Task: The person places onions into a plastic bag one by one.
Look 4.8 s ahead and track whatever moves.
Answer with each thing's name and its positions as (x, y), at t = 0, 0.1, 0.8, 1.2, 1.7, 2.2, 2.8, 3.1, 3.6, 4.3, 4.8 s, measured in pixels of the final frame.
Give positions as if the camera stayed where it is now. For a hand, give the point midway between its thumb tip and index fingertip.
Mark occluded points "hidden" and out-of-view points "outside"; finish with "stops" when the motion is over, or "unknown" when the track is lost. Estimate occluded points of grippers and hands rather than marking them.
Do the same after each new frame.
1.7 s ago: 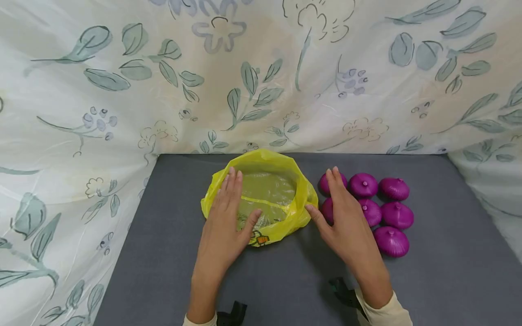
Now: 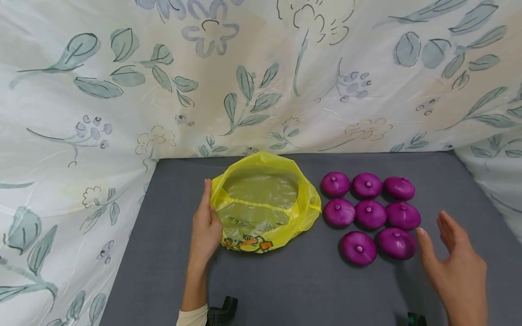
purple onion: (397, 244) (397, 244) (397, 244) (395, 244) (394, 245) (400, 240) (377, 213) (365, 204) (331, 194) (303, 184) (274, 181)
right hand: (435, 221) (433, 225) (413, 239) (404, 242) (401, 245) (410, 238) (387, 211) (372, 203) (338, 195) (309, 186) (280, 183)

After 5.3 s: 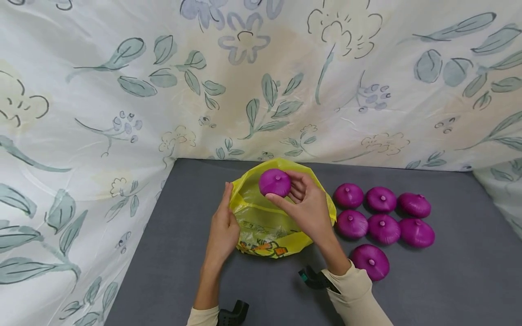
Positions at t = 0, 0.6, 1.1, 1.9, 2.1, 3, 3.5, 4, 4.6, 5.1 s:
purple onion: (275, 184) (264, 181) (261, 180) (256, 184) (254, 184) (252, 188) stops
right hand: (279, 184) (268, 180) (263, 180) (256, 183) (254, 184) (251, 186) (253, 187) (263, 176) (312, 165) (371, 165)

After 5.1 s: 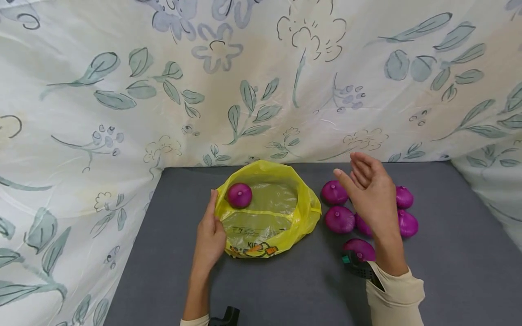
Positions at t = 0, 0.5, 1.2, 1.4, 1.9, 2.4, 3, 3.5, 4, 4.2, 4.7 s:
right hand: (348, 162) (386, 168) (417, 186) (427, 191) (438, 203) (438, 209) (428, 213) (411, 216) stops

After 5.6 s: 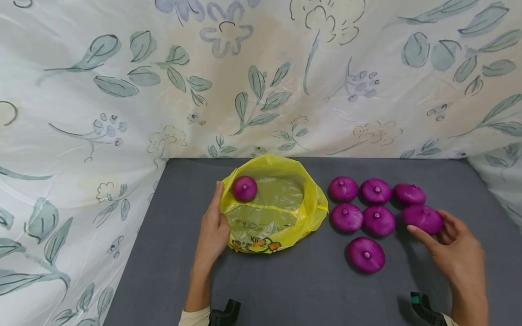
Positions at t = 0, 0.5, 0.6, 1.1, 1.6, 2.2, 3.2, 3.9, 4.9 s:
purple onion: (423, 219) (423, 211) (422, 210) (420, 202) (412, 196) (399, 191) (378, 183) (363, 179) (339, 177)
right hand: (432, 217) (434, 210) (433, 209) (430, 202) (420, 196) (407, 190) (385, 182) (368, 180) (344, 176)

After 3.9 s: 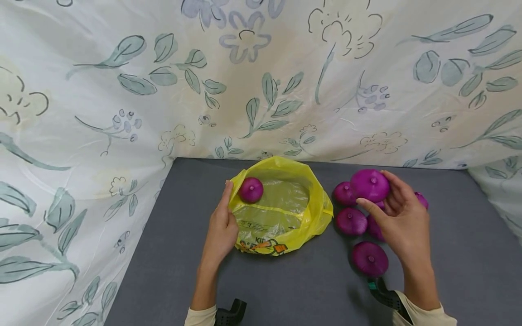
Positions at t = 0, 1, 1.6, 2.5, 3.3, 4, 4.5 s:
purple onion: (370, 186) (347, 183) (329, 183) (314, 182) (299, 182) (288, 185) (284, 185)
right hand: (375, 186) (352, 182) (333, 183) (317, 183) (303, 182) (291, 185) (287, 185)

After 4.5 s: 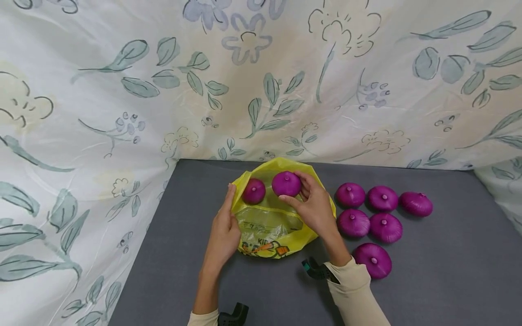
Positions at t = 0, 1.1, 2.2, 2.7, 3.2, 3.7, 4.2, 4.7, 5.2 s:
purple onion: (286, 185) (279, 185) (277, 188) (275, 190) (278, 190) stops
right hand: (289, 185) (281, 184) (280, 187) (277, 189) (280, 188) (286, 182) (298, 172) (314, 165) (342, 161)

